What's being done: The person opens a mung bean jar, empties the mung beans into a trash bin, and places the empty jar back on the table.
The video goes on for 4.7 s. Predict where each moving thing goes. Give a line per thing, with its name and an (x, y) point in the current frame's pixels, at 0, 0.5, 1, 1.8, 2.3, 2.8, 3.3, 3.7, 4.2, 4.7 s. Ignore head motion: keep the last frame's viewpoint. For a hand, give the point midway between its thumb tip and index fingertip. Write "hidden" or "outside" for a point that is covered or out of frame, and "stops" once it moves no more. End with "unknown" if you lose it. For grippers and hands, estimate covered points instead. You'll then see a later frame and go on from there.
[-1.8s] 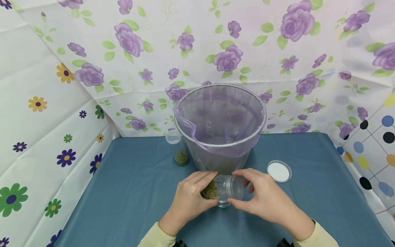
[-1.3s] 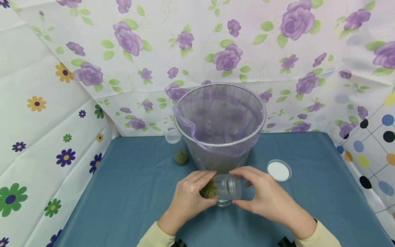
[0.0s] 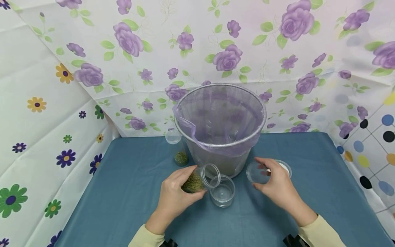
short clear mung bean jar: (200, 180) (197, 180) (196, 180) (196, 182) (194, 181) (190, 180) (179, 172) (167, 162) (155, 138) (161, 117)
left hand: (199, 177) (196, 176) (196, 177) (196, 179) (193, 179) (190, 177) (179, 170) (167, 161) (156, 139) (160, 118)

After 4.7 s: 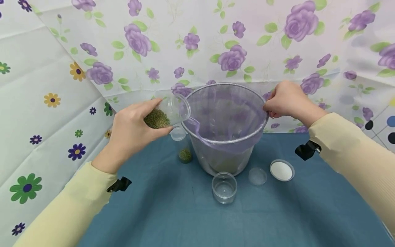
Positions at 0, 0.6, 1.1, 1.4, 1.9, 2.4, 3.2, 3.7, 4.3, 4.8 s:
short clear mung bean jar: (167, 114) (173, 103) (176, 104) (177, 104) (177, 102) (180, 100) (182, 99) (183, 99) stops
left hand: (166, 115) (170, 104) (172, 105) (172, 105) (172, 103) (175, 100) (178, 98) (178, 97) stops

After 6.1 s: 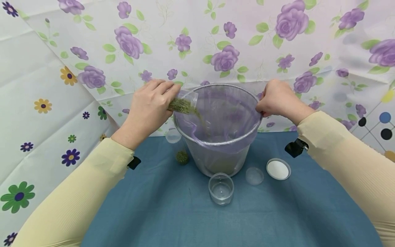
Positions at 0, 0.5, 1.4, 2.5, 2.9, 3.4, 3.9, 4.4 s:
short clear mung bean jar: (181, 100) (181, 100) (186, 99) (189, 101) (189, 100) (190, 101) stops
left hand: (174, 97) (175, 97) (177, 93) (179, 93) (180, 93) (180, 92) (181, 91) (184, 90)

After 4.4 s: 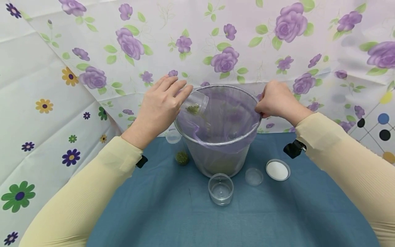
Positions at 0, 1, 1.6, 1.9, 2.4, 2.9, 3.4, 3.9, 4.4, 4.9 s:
short clear mung bean jar: (193, 102) (194, 102) (195, 103) (195, 104) (194, 103) (183, 100) (161, 118) (164, 144) (174, 166) (188, 177)
left hand: (184, 90) (185, 91) (186, 93) (186, 93) (185, 93) (178, 100) (165, 120) (168, 145) (177, 164) (191, 176)

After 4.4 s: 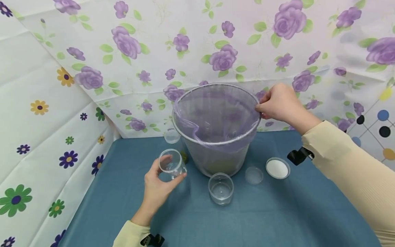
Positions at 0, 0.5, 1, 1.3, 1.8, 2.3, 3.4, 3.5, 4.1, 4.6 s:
short clear mung bean jar: (173, 167) (187, 177) (193, 181) stops
left hand: (176, 164) (190, 176) (195, 180) (196, 180) (196, 179) (182, 177) (169, 149) (169, 149) (180, 149) (179, 150)
right hand: (254, 111) (252, 109) (250, 109) (252, 108) (262, 119) (264, 149) (255, 171) (255, 172) (254, 177) (254, 179)

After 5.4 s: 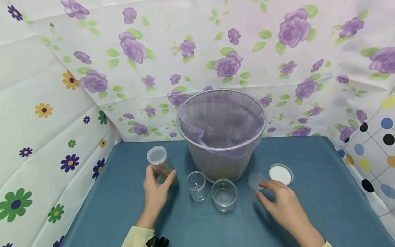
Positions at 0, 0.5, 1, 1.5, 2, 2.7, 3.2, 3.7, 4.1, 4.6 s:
tall clear lidded mung bean jar: (161, 165) (178, 174) (210, 179) (221, 177) (221, 179) (219, 179) (218, 181) stops
left hand: (167, 167) (180, 175) (206, 179) (212, 176) (211, 176) (209, 174) (211, 180) (208, 176) stops
right hand: (253, 188) (253, 182) (257, 169) (249, 165) (235, 175) (233, 178) (232, 180) (233, 177) stops

